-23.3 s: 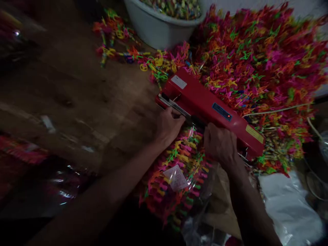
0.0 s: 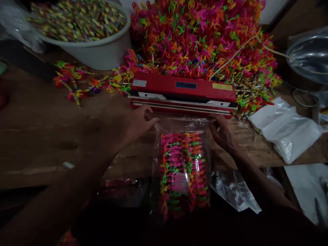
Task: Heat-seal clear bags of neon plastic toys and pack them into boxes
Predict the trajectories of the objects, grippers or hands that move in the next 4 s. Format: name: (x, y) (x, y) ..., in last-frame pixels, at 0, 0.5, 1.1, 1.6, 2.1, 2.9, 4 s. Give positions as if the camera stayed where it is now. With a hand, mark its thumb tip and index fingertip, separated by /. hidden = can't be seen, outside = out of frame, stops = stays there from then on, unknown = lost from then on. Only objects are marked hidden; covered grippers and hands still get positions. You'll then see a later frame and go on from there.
clear bag of neon toys: (182, 171) (183, 169) (185, 159) (184, 160) (182, 148) (183, 146) (180, 146)
left hand: (158, 116)/(152, 115) (164, 117)/(167, 130) (164, 113)/(162, 114) (160, 109)/(156, 113) (155, 103)/(154, 106) (154, 115)/(159, 106) (147, 112)/(149, 109)
right hand: (210, 121)/(206, 119) (197, 119)/(198, 129) (212, 116)/(212, 122) (211, 112)/(211, 120) (213, 107)/(212, 114) (210, 122)/(205, 113) (185, 106)/(190, 108)

